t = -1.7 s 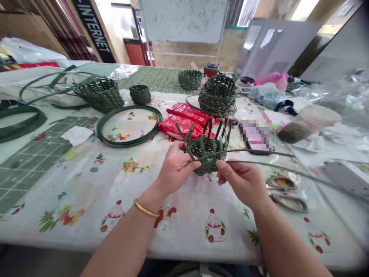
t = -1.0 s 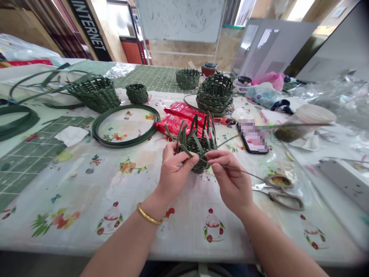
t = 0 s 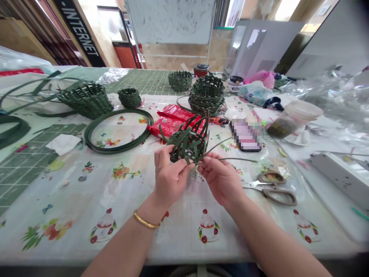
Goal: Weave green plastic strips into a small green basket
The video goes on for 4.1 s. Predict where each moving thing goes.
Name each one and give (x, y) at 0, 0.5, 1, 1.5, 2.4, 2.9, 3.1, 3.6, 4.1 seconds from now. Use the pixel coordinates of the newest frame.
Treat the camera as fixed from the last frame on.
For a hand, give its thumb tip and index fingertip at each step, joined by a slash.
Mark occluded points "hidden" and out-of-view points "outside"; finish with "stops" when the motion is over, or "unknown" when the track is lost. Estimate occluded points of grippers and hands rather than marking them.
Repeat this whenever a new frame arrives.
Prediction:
unfinished small green woven basket: (188, 146) (190, 150) (192, 151) (187, 151) (188, 162) (185, 165) (184, 166) (182, 166) (186, 158)
green plastic weaving strip: (231, 158) (237, 161) (240, 155) (229, 181) (233, 157) (235, 171) (234, 171) (232, 166) (233, 163)
left hand: (193, 164)/(192, 161) (194, 168)/(194, 164) (195, 166)/(194, 165) (184, 160)/(185, 161) (181, 156)/(182, 159) (180, 157)/(183, 160) (178, 155)/(181, 160) (173, 153)/(181, 160) (187, 171)/(189, 154)
right hand: (207, 158)/(208, 156) (203, 162)/(203, 159) (201, 162)/(208, 159) (202, 166)/(195, 157) (201, 160)/(202, 171) (196, 161)/(206, 179) (198, 162)/(204, 179) (196, 162)/(207, 175) (197, 157)/(206, 171)

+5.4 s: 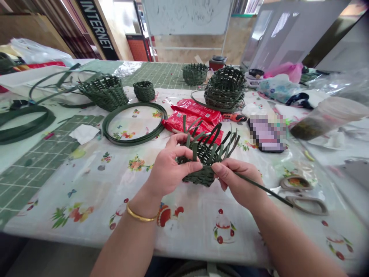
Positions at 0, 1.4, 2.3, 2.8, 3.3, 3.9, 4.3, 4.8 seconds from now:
unfinished small green woven basket: (201, 163) (212, 161) (206, 160) (199, 166) (195, 155) (202, 155) (203, 159) (205, 154)
green plastic weaving strip: (254, 183) (246, 151) (260, 171) (251, 160) (244, 157) (246, 156) (245, 157) (240, 162)
left hand: (202, 165)/(198, 163) (210, 165)/(205, 171) (205, 159)/(200, 161) (190, 148)/(201, 157) (175, 141)/(186, 139) (195, 164)/(196, 145) (199, 168)/(198, 162) (206, 168)/(199, 165)
right hand: (213, 164)/(217, 181) (233, 155)/(223, 176) (216, 174)/(218, 165) (212, 173)/(223, 180) (209, 168)/(218, 175) (218, 164)/(228, 171) (218, 168)/(228, 173) (225, 162)/(227, 161)

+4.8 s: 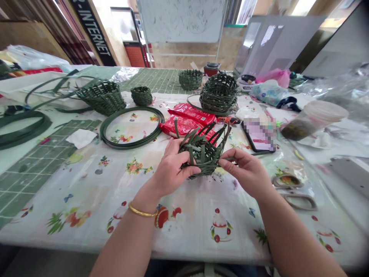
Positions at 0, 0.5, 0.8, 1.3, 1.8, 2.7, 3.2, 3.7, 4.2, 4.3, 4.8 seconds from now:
unfinished small green woven basket: (201, 155) (202, 154) (205, 154) (217, 156) (208, 151) (212, 154) (197, 148) (204, 157) (206, 161) stops
green plastic weaving strip: (234, 162) (228, 162) (224, 169) (237, 174) (253, 154) (262, 178) (248, 172) (257, 158) (266, 166) (265, 165) (263, 175)
left hand: (201, 168)/(195, 166) (201, 169)/(197, 169) (202, 173)/(198, 172) (212, 177)/(213, 174) (204, 171)/(204, 167) (214, 176)/(208, 176) (204, 166)/(199, 167) (203, 166)/(201, 167) (203, 163)/(203, 166) (203, 163)/(203, 166) (206, 170)/(207, 173)
right hand: (219, 162)/(222, 162) (232, 161)/(230, 157) (234, 164)/(235, 168) (240, 185)/(239, 185) (232, 161)/(228, 175) (232, 175)/(227, 170) (230, 175)/(226, 170) (232, 160)/(235, 155) (220, 170)/(219, 162) (220, 171)/(217, 158) (217, 167)/(216, 159)

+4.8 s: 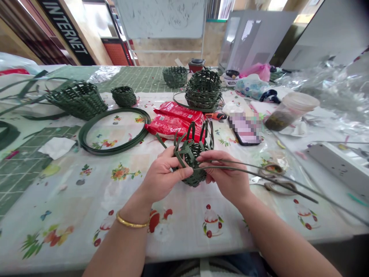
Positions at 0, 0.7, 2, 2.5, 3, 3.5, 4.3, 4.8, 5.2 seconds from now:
unfinished small green woven basket: (192, 162) (196, 158) (192, 157) (190, 159) (191, 163) (190, 165) (191, 155) (187, 151) (188, 149)
green plastic weaving strip: (245, 168) (246, 164) (241, 182) (228, 144) (228, 141) (249, 167) (249, 178) (242, 178) (241, 178)
left hand: (192, 169)/(194, 171) (200, 181)/(202, 178) (197, 171)/(200, 168) (191, 164)/(190, 170) (189, 161)/(184, 171) (187, 158)/(182, 168) (184, 153)/(189, 162) (178, 167)/(183, 167) (188, 170)/(193, 156)
right hand: (202, 165)/(201, 157) (205, 159)/(212, 161) (199, 165)/(204, 166) (199, 167)/(199, 164) (208, 163)/(199, 151) (201, 166)/(213, 175) (198, 165)/(214, 175) (194, 165)/(208, 176) (195, 164)/(207, 175)

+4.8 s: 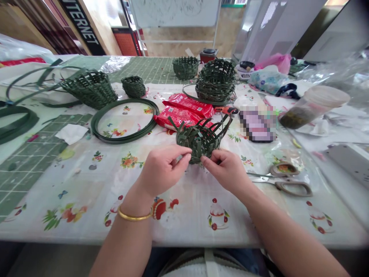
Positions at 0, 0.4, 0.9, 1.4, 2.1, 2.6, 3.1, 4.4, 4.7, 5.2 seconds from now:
green plastic weaving strip: (254, 174) (253, 174) (260, 179) (265, 162) (238, 143) (239, 155) (224, 157) (253, 171) (256, 182) (258, 184)
left hand: (188, 158)/(192, 158) (197, 163)/(202, 148) (199, 156)/(199, 157) (198, 158)/(199, 157) (201, 159)/(199, 159) (192, 152)/(191, 150) (193, 153)/(193, 151) (189, 151)/(191, 150) (191, 153)/(194, 151) (202, 161)/(200, 149)
right hand: (203, 158)/(217, 169) (203, 157)/(216, 169) (204, 159)/(217, 170) (214, 163)/(216, 164) (213, 146)/(207, 147) (218, 150)/(222, 155) unknown

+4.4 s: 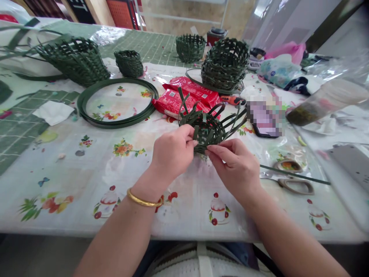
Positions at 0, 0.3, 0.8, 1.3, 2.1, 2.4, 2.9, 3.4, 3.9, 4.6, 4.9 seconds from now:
unfinished small green woven basket: (202, 131) (203, 129) (206, 127) (206, 127) (205, 127) (202, 126) (199, 127) (199, 133) (191, 132) (192, 131) (196, 131)
green plastic weaving strip: (265, 168) (266, 179) (269, 181) (227, 147) (229, 141) (230, 138) (214, 148) (259, 166) (238, 192) (237, 191) (240, 188)
left hand: (193, 142)/(195, 140) (194, 143)/(197, 141) (207, 153)/(206, 140) (207, 149)/(202, 142) (205, 145)/(201, 142) (201, 143)/(196, 140) (199, 141)/(194, 137) (193, 127)/(192, 128) (147, 106)/(153, 115) (170, 139)/(176, 124) (186, 145)/(186, 126)
right hand: (211, 151)/(208, 148) (210, 151)/(209, 152) (212, 153)/(209, 155) (229, 145)/(222, 146) (238, 133)/(235, 133) (240, 141)/(234, 140) (212, 148)/(214, 149) (203, 148)/(212, 156) (202, 144)/(218, 158) (203, 145)/(217, 161) (212, 143)/(229, 159)

